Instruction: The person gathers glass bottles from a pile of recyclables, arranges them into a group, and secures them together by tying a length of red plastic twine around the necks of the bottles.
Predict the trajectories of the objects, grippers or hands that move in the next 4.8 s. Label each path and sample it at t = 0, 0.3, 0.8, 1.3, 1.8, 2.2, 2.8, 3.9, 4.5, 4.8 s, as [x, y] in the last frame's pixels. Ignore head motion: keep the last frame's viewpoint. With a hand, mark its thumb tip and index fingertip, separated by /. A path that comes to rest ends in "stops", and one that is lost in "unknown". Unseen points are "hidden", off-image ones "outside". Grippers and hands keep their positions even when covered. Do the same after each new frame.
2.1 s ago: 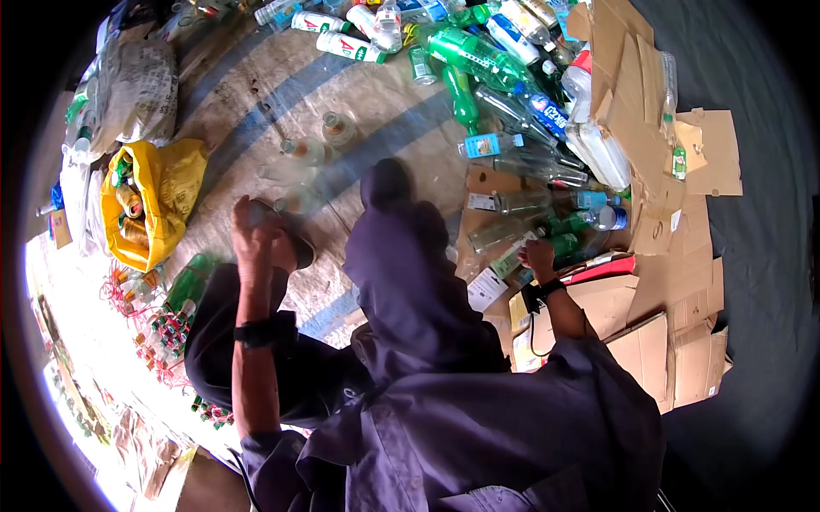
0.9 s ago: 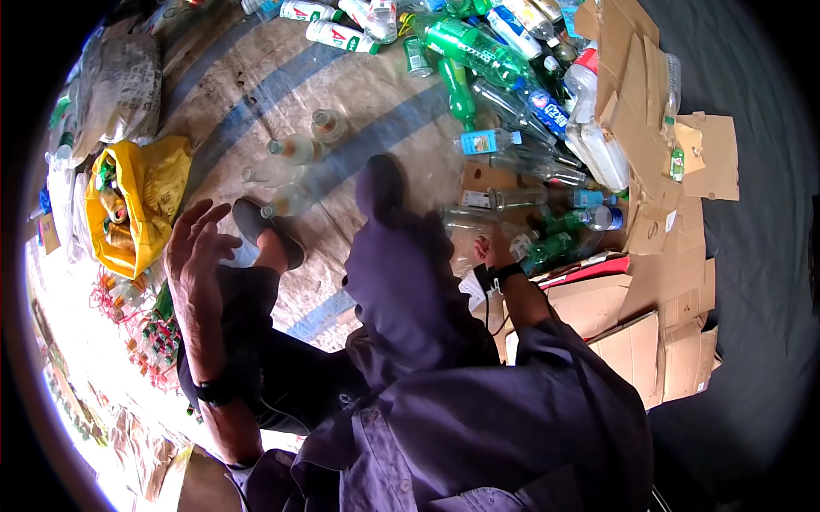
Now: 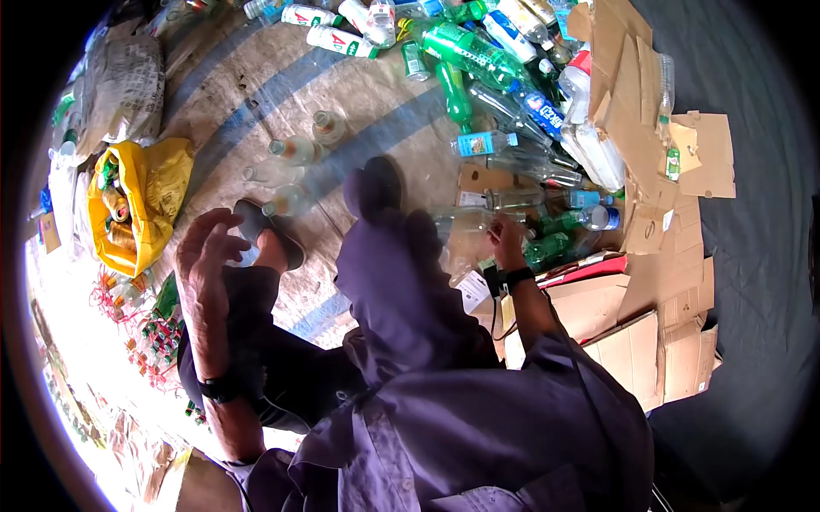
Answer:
clear glass bottle: [466, 224] [457, 202] [346, 161] [309, 175] [315, 174] [323, 172] stops
bottle with white and green label: [511, 253] [511, 253] [511, 253] [511, 253] [511, 253] [511, 253] [511, 253] [504, 254] [498, 231] [498, 231]
left hand: [220, 223]/[230, 209] [213, 231]/[224, 221] [173, 250]/[191, 237] [170, 258]/[187, 245] [179, 254]/[197, 240] [180, 278]/[198, 261] [174, 254]/[186, 238] [228, 218]/[238, 209] [254, 220]/[261, 209] [262, 226]/[267, 215]
right hand: [499, 212]/[497, 218] [463, 193]/[471, 197] [338, 168]/[345, 146] [303, 181]/[307, 156] [315, 181]/[316, 148] [357, 173]/[359, 149] [447, 286]/[447, 280] [501, 251]/[502, 249] [495, 294]/[497, 290] [498, 311]/[500, 311]

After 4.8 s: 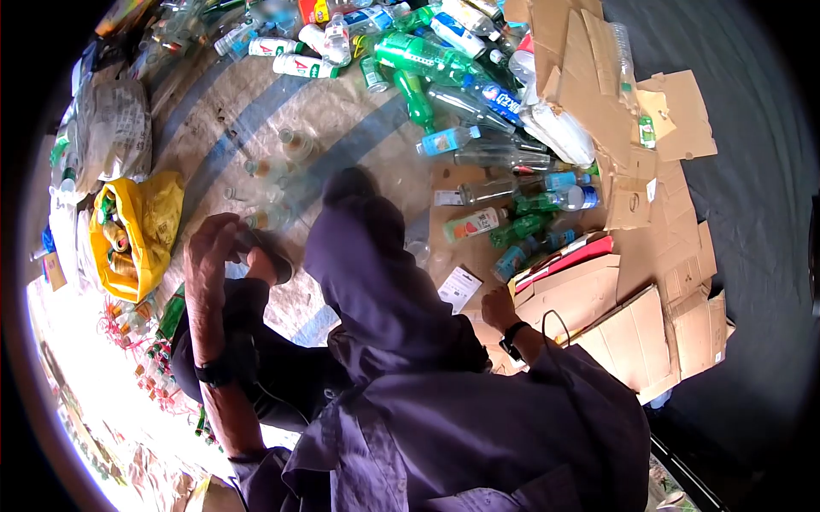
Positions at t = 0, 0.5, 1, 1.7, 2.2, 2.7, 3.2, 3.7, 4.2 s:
clear glass bottle: [493, 156] [493, 156] [493, 156] [488, 155] [484, 176] [469, 174] [377, 158] [309, 158] [306, 169]
left hand: [230, 226]/[237, 219] [242, 245]/[242, 215] [238, 218]/[248, 212] [241, 221]/[247, 217] [225, 227]/[232, 221] [179, 231]/[194, 221] [190, 243]/[200, 229] [182, 233]/[197, 227] [208, 226]/[218, 216]
right hand: [486, 303]/[488, 303] [476, 274]/[480, 274] [452, 164]/[460, 152] [496, 159]/[505, 145] [518, 183]/[520, 176] [474, 181]/[486, 179] [410, 138]/[432, 132] [320, 135]/[336, 115] [308, 156]/[321, 147]

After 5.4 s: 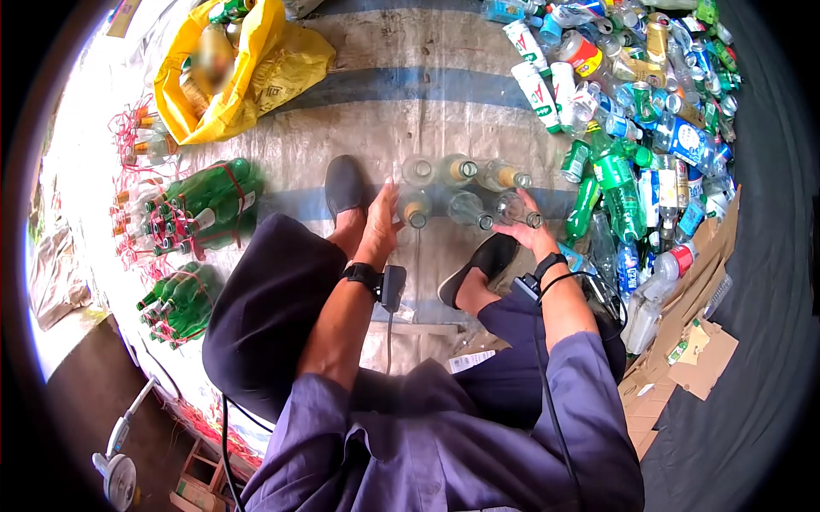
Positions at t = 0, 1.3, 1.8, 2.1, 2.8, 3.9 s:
clear glass bottle: [468, 210] [451, 212] [452, 211] [453, 212] [472, 212] [472, 212]
clear glass bottle: [512, 210] [488, 216] [489, 215] [489, 217] [486, 219] hidden
left hand: [390, 177]/[396, 183] [393, 166]/[402, 172] [398, 158]/[409, 160] [396, 156]/[407, 158] [384, 164]/[396, 164] [355, 92]/[382, 75]
right hand: [522, 184]/[505, 191] [514, 181]/[483, 191] [509, 153]/[491, 158] [501, 159]/[490, 162] [507, 164]/[500, 161] [641, 271]/[633, 265]

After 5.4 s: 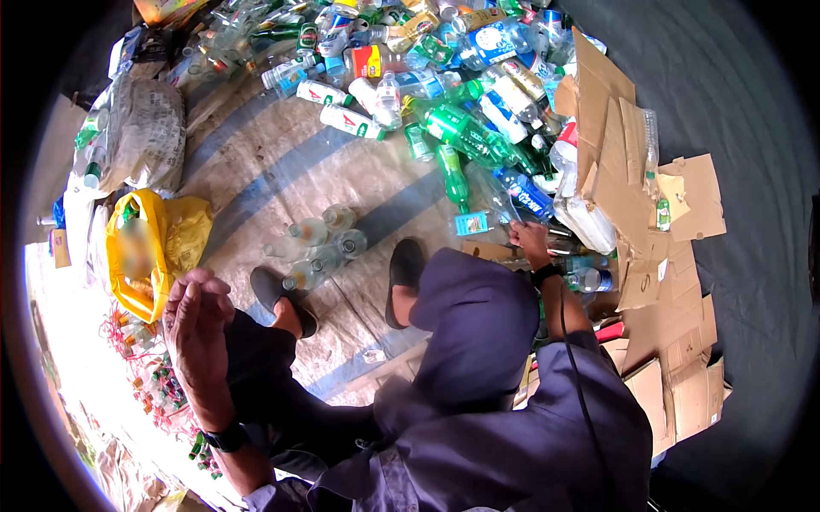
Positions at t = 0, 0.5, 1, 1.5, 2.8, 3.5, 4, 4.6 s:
clear glass bottle: [495, 196] [494, 199] [463, 226] [356, 308] [338, 325] [316, 317] [311, 314] [309, 299]
left hand: [187, 279]/[203, 268] [195, 291]/[213, 280] [206, 296]/[222, 287] [255, 303]/[267, 295] [337, 330]/[333, 311] [316, 321]/[306, 307] [317, 316]/[302, 302] [314, 312]/[298, 295]
right hand: [512, 218]/[512, 224] [518, 198]/[520, 206] [489, 204]/[504, 206] [373, 299]/[382, 287] [345, 330]/[349, 315] [327, 310]/[329, 286] [329, 314]/[332, 289] [348, 277]/[350, 239]

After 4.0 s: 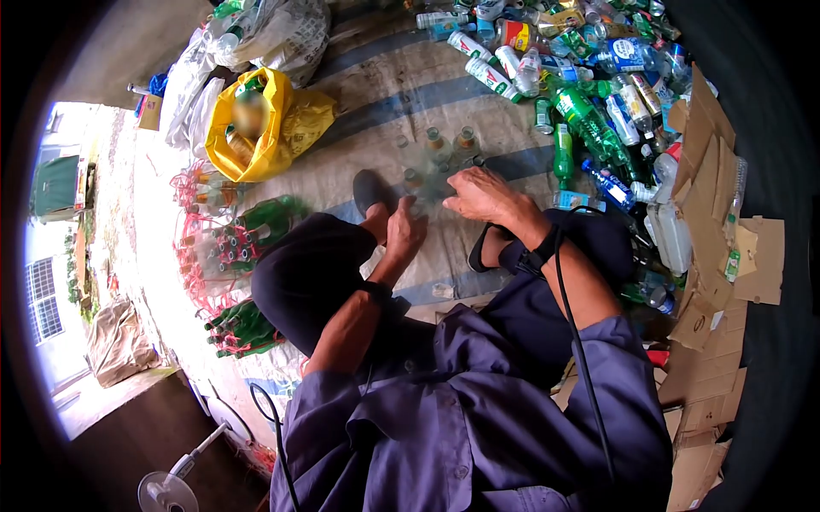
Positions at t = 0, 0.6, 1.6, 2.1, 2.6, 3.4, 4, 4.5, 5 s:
clear glass bottle: hidden hidden [625, 225] [625, 225] [612, 216] [610, 217] [602, 218] [596, 218] [597, 212]
left hand: [422, 215]/[413, 197] [412, 219]/[403, 199] [360, 144]/[362, 137] [374, 118]/[377, 116] [390, 122]/[389, 123] [413, 128]/[410, 134] [411, 127]/[408, 135] [417, 132]/[414, 139] [402, 142]/[407, 142]
right hand: [449, 201]/[456, 184] [499, 154]/[504, 133] [583, 256]/[584, 259] [596, 212]/[608, 199] [626, 227]/[639, 218] [625, 229]/[638, 220] [623, 239]/[629, 234] [607, 249]/[614, 249] [610, 213]/[620, 220]

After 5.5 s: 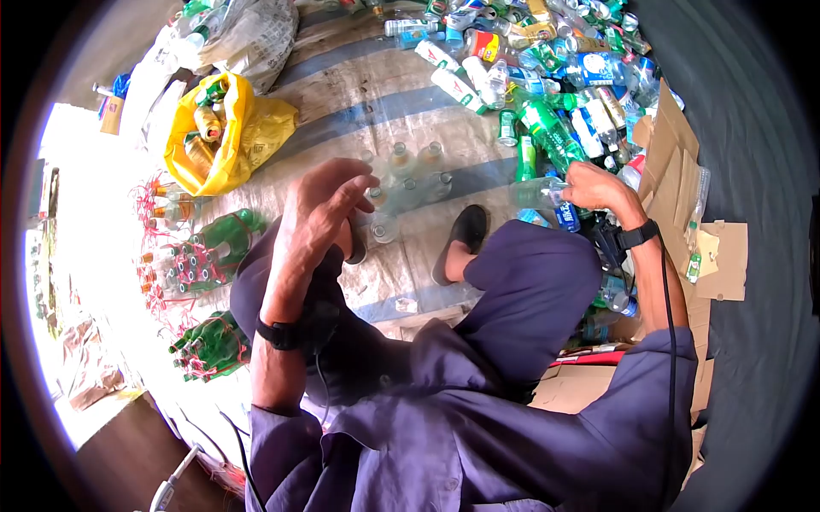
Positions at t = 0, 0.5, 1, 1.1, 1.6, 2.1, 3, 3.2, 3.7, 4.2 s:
clear glass bottle: [536, 193] [442, 220] [416, 223] [411, 223] [408, 220] [415, 219] stops
clear glass bottle with gold neck: [558, 266] [558, 266] [558, 266] [558, 266] [558, 266] [558, 266] [558, 266] [558, 266] [557, 270] [546, 253]
left hand: [364, 178]/[372, 174] [350, 185]/[358, 181] [353, 187]/[361, 183] [355, 184]/[363, 180] [379, 182]/[382, 178] [381, 167]/[383, 164] [367, 169]/[369, 170] [351, 160]/[353, 160] [334, 153]/[336, 156] [347, 147]/[348, 157]
right hand: [568, 191]/[585, 190] [459, 219]/[460, 217] [425, 227]/[425, 226] [418, 220]/[420, 219] [419, 226]/[420, 215] [495, 200]/[502, 180] [536, 297]/[541, 297] [536, 284]/[544, 283] [554, 271]/[559, 266] [565, 249]/[561, 249]

